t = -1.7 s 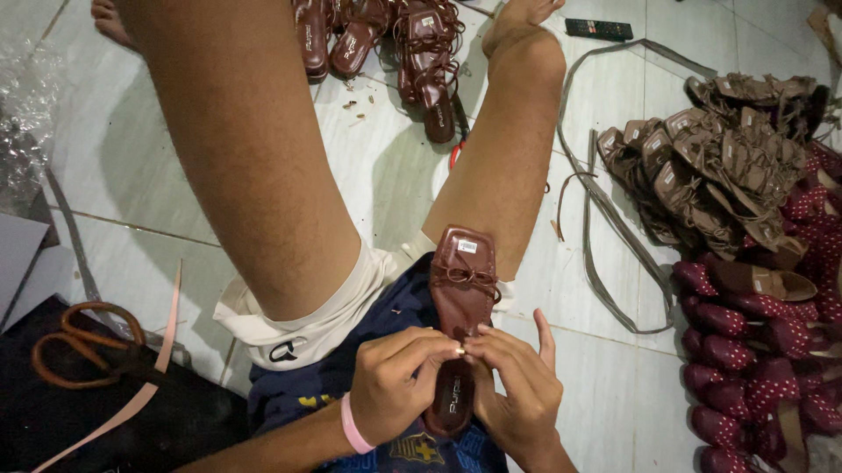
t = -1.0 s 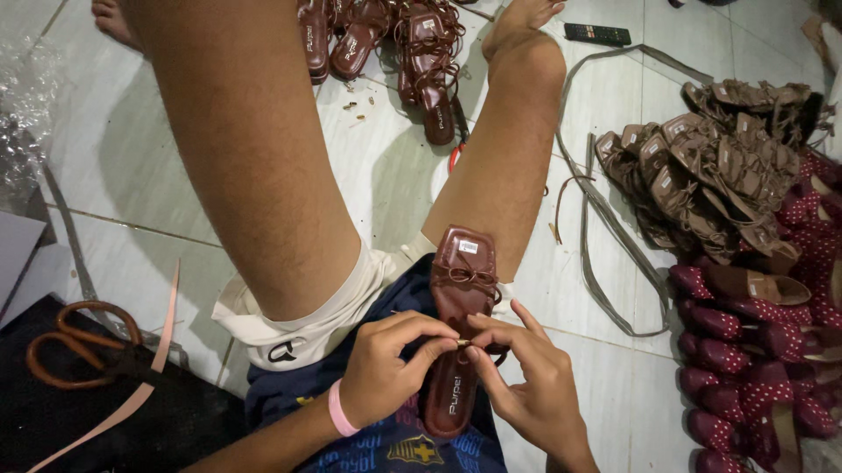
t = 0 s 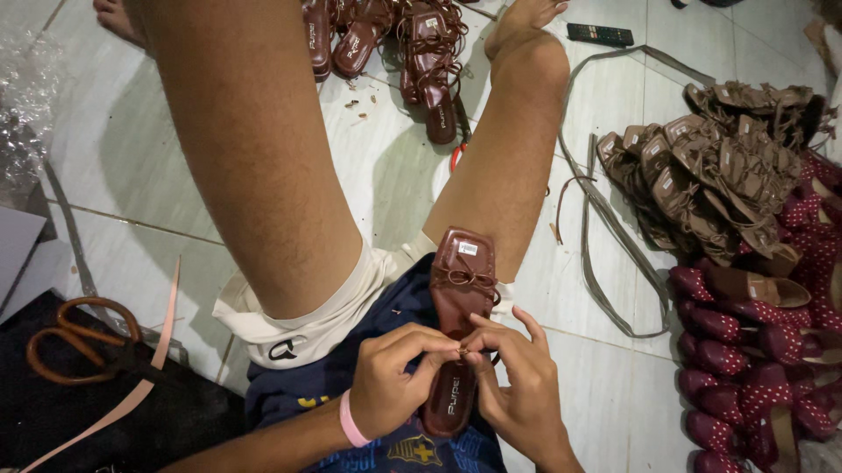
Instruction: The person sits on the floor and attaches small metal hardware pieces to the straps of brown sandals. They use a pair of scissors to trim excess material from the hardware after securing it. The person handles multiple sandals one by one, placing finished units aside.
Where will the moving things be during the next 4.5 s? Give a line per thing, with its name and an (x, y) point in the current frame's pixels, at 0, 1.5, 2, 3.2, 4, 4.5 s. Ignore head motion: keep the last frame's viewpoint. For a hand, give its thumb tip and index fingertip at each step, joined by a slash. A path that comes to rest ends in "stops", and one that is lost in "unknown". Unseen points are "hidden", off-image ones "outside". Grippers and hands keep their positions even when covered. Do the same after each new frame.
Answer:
small gold metal strap tip: (462, 349) (462, 346) (459, 327) hidden hidden hidden
left hand: (453, 347)/(450, 343) (455, 347)/(455, 339) (381, 316)/(380, 305) (388, 308)/(388, 299) (429, 307)/(443, 291) (475, 338)/(489, 321)
right hand: (470, 351)/(474, 350) (470, 348)/(473, 343) (499, 355)/(507, 332) (526, 356)/(526, 338) (494, 350)/(485, 342) (477, 350)/(478, 343)

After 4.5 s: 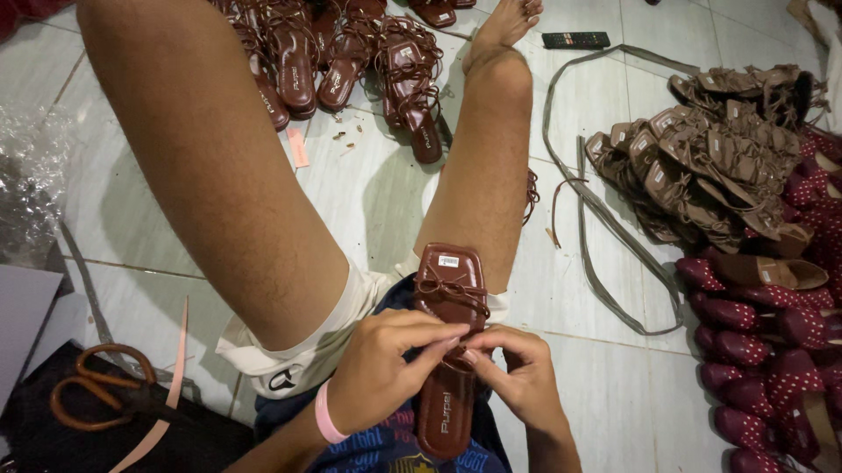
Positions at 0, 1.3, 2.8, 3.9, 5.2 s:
brown sandal with bow straps: (447, 347) (445, 349) (446, 345) (448, 342) (439, 326)
left hand: (451, 345)/(462, 326) (450, 352)/(462, 323) (471, 397)/(462, 376) (461, 382)/(452, 385) (456, 362)/(455, 355)
right hand: (467, 356)/(467, 349) (460, 363)/(465, 340) (483, 382)/(486, 373) (475, 373)/(479, 362) (456, 374)/(466, 345)

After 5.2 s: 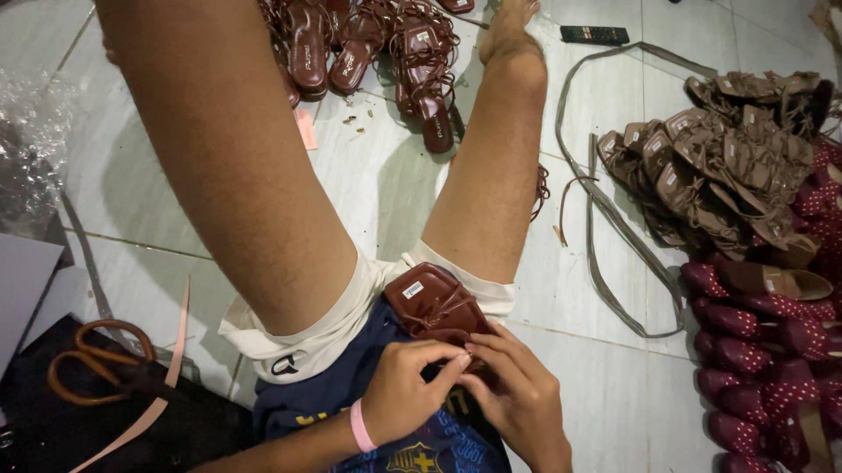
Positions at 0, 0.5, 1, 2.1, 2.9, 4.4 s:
left hand: (465, 362)/(464, 354) (460, 374)/(463, 364) (465, 381)/(471, 366) (459, 367)/(451, 363) (457, 372)/(451, 366) (432, 373)/(431, 367)
right hand: (464, 374)/(475, 345) (467, 381)/(476, 360) (470, 369)/(479, 360) (458, 374)/(472, 360) (476, 360)/(474, 348) (447, 377)/(450, 370)

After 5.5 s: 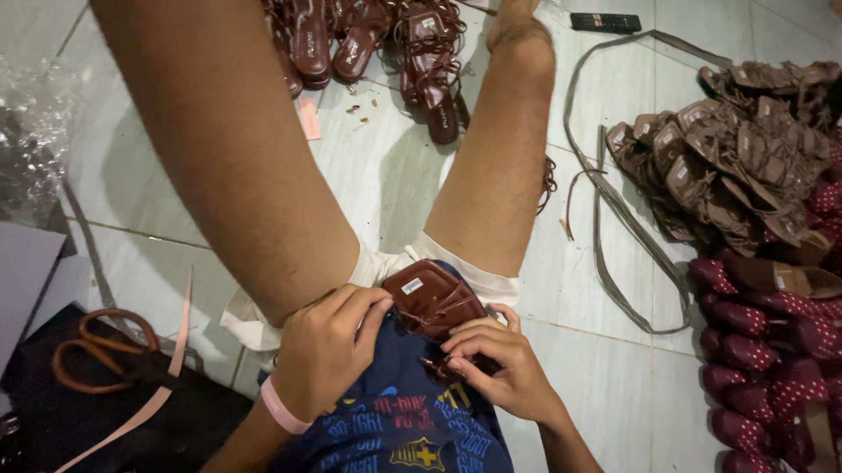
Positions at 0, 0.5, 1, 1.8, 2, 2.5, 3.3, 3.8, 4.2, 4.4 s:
brown sandal with bow straps: (449, 315) (449, 313) (448, 311) (444, 286) (440, 194) (408, 120) (408, 105) (409, 115) stops
red-handled scissors: hidden hidden hidden (475, 142) (475, 142) (475, 142) (475, 142) (476, 146) (483, 194) (467, 175)
left hand: (385, 304)/(382, 300) (403, 336)/(394, 331) (443, 359)/(454, 350) (458, 258)/(456, 238) (451, 179)/(442, 135) (408, 111)/(405, 97) (412, 106)/(410, 110) (415, 120)/(414, 126) stops
right hand: (453, 365)/(456, 363) (456, 359)/(458, 359) (453, 366)/(453, 360) (468, 269)/(467, 263) (452, 174)/(445, 171) (414, 117)/(410, 119) (436, 125)/(437, 124) (475, 140)/(489, 124) (486, 179)/(485, 177) (461, 161)/(465, 159)

